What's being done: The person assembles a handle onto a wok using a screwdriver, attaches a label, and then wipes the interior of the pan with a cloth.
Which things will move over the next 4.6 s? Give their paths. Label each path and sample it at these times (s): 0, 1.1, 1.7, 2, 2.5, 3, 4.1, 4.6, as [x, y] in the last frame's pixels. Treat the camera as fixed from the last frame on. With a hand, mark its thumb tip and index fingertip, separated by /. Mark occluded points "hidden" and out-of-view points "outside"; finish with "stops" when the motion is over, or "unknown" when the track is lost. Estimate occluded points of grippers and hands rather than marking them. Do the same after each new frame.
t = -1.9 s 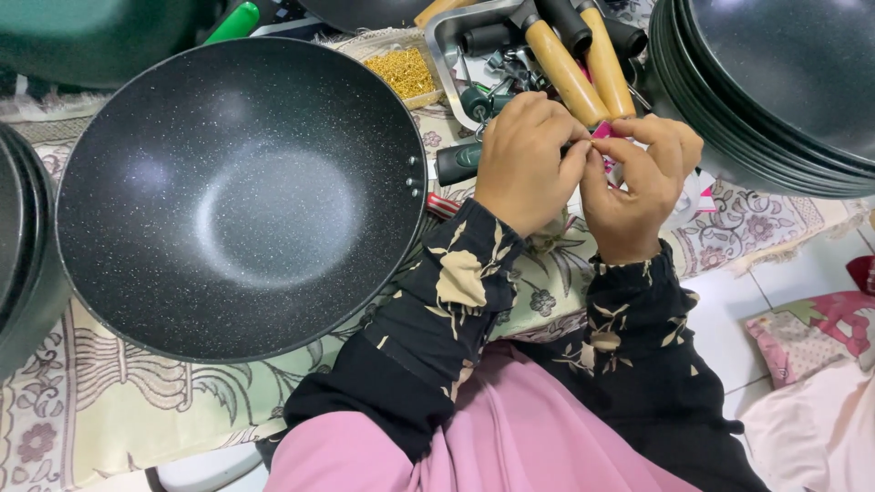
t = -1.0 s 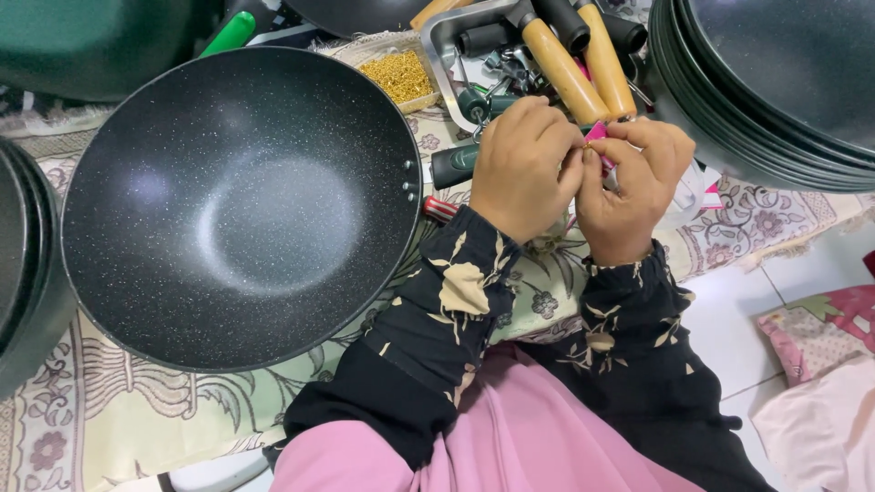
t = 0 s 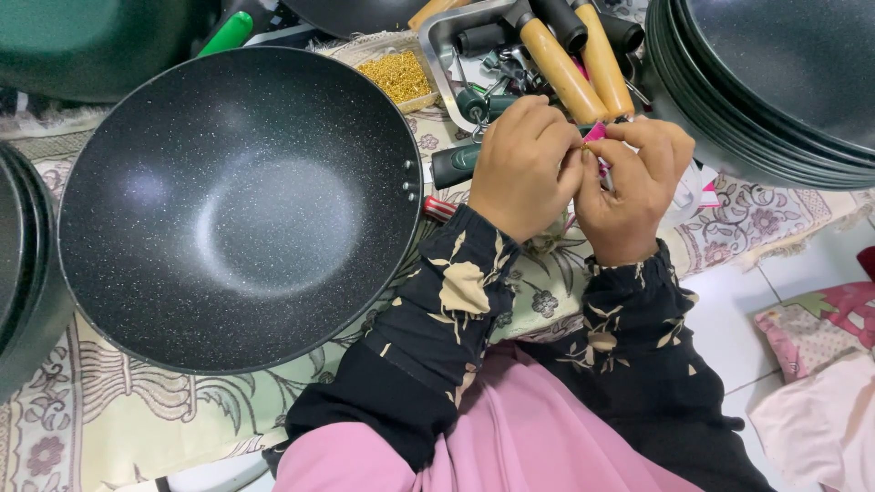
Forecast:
pink and white label on gold chain: [599, 145] [593, 133] [588, 146] [586, 153] [582, 164] [593, 156] [591, 144] [597, 144]
right hand: [585, 138]/[586, 144] [588, 151]/[584, 146] [592, 151]/[589, 146] [594, 150]/[587, 142] [597, 149]/[589, 145] [595, 153]/[593, 147] [580, 156]/[580, 144] [583, 155]/[579, 146]

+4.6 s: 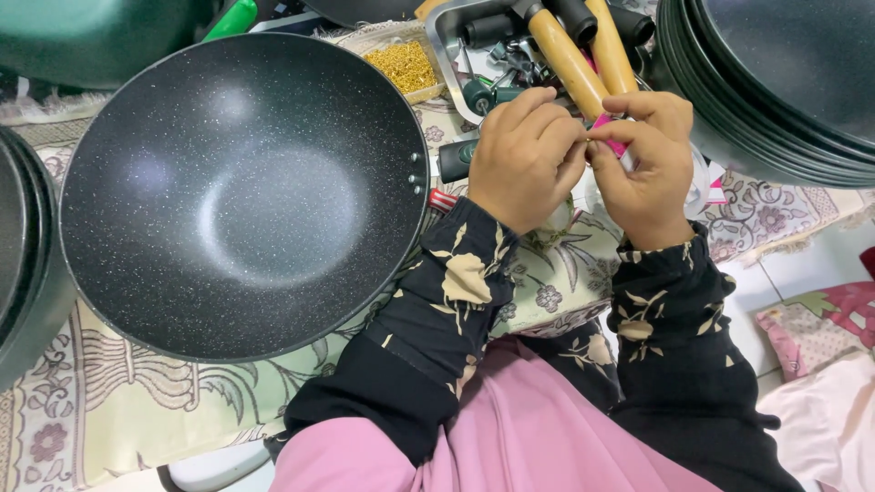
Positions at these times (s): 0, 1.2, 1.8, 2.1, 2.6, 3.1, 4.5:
right hand: [594, 149]/[589, 139] [591, 146]/[595, 139] [592, 142]/[596, 140] [590, 142]/[595, 140] [587, 127]/[593, 132] [591, 129]/[597, 136] [597, 139]/[596, 141]

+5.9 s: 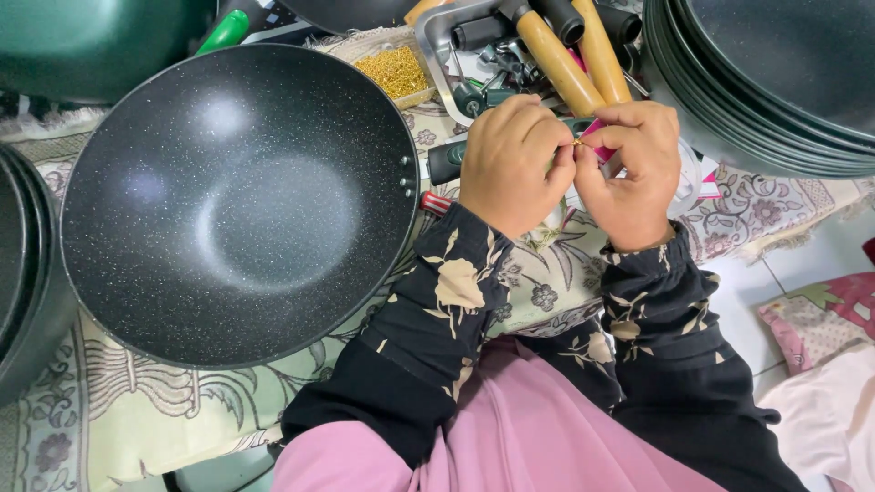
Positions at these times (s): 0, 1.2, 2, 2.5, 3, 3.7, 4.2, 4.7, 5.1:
pink and white label on gold chain: [599, 145] [602, 153] [607, 154] [603, 162] [591, 161] [576, 161] [577, 162] [586, 156] [585, 158]
left hand: [569, 139]/[564, 147] [570, 135]/[567, 141] [571, 137]/[567, 147] [566, 139]/[563, 150] [564, 138]/[560, 150] [561, 151]/[562, 151] [560, 152]/[561, 154] [556, 150]/[566, 143] [553, 155]/[567, 144]
right hand: [579, 136]/[584, 147] [583, 141]/[581, 137] [586, 134]/[588, 137] [582, 133]/[584, 140] [580, 137]/[579, 142] [582, 152]/[579, 147] [585, 154]/[583, 149] [608, 158]/[614, 131] [599, 172]/[630, 133]

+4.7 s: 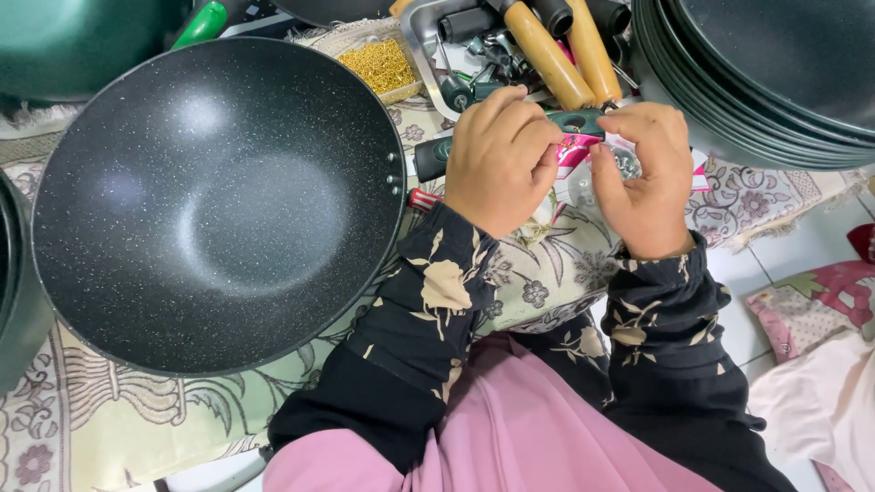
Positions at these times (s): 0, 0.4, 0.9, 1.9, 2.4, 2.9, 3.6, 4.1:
pink and white label on gold chain: [576, 150] [576, 153] [595, 165] [560, 170] [553, 165] [552, 185] [538, 185] [544, 188]
left hand: [545, 144]/[555, 137] [543, 149]/[557, 138] [569, 167]/[566, 151] [538, 179]/[549, 175] [538, 205]/[550, 178] [521, 198]/[532, 151] [528, 196]/[548, 167] [526, 202]/[535, 163]
right hand: [598, 152]/[604, 125] [589, 166]/[620, 126] [612, 179]/[630, 145] [580, 203]/[594, 184] [563, 177]/[582, 167] [568, 197]/[569, 194] [564, 165]/[570, 151] [584, 167]/[592, 153]

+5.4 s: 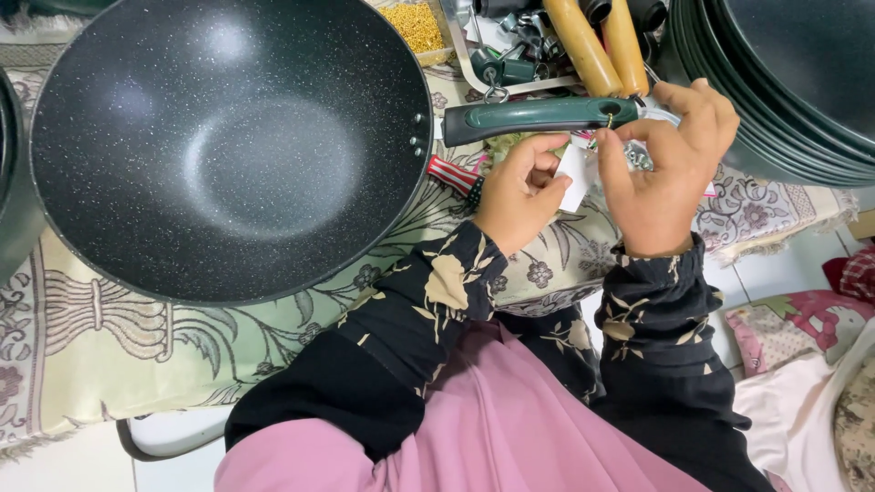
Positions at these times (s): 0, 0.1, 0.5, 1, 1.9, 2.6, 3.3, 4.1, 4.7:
pink and white label on gold chain: [574, 175] [574, 176] [581, 168] [575, 166] [510, 170] stops
stars-and-stripes screwdriver: [457, 176] [457, 176] [457, 176] [457, 176] [457, 176] [457, 176] [457, 176] [471, 155] [438, 188]
left hand: [561, 187]/[562, 143] [563, 188]/[566, 145] [573, 197]/[579, 167] [562, 183]/[575, 171] [390, 321]/[400, 314] [200, 311]/[199, 297] [247, 302]/[220, 281] [250, 303]/[227, 284] [252, 299]/[230, 284]
right hand: [599, 136]/[618, 142] [595, 134]/[611, 142] [602, 141]/[618, 134] [579, 158]/[604, 161] [508, 205]/[514, 206] [358, 253]/[337, 240] [431, 208]/[423, 207] [477, 183]/[467, 169] [366, 260]/[343, 231]

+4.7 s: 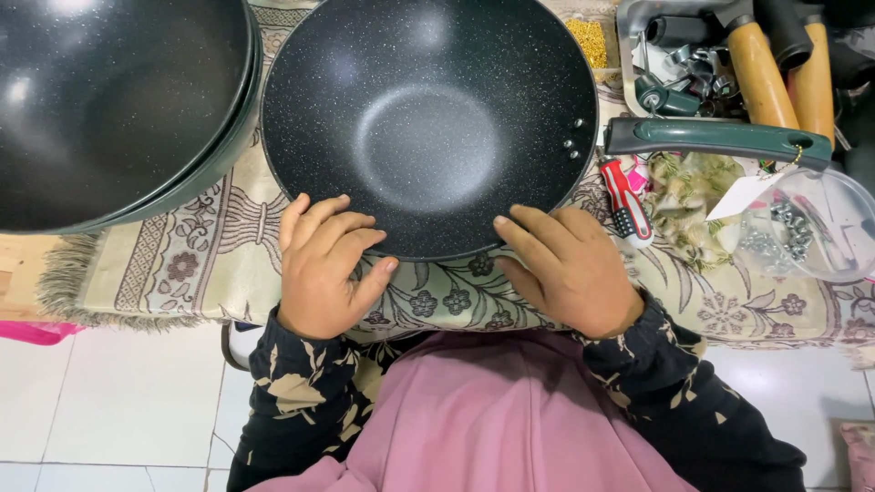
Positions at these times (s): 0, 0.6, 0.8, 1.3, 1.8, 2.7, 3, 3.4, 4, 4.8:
black speckled wok with green handle: [429, 118] [440, 137] [453, 154] [477, 184] [504, 199] [535, 220] [538, 218] [535, 221] [534, 211] [525, 176]
left hand: [402, 254]/[385, 237] [367, 244]/[360, 222] [351, 235]/[346, 216] [349, 237]/[350, 223] [382, 313]/[375, 292] [353, 186]/[351, 145] [364, 203]/[360, 155] [362, 245]/[363, 199] [371, 239]/[350, 180] [365, 75]/[382, 67]
right hand: [504, 250]/[497, 218] [521, 270]/[542, 234] [564, 263]/[579, 227] [637, 207]/[643, 180] [671, 237]/[686, 199] [709, 193]/[718, 155] [706, 243]/[735, 190] [689, 289]/[718, 228] [705, 227]/[708, 185] [693, 157]/[693, 127]

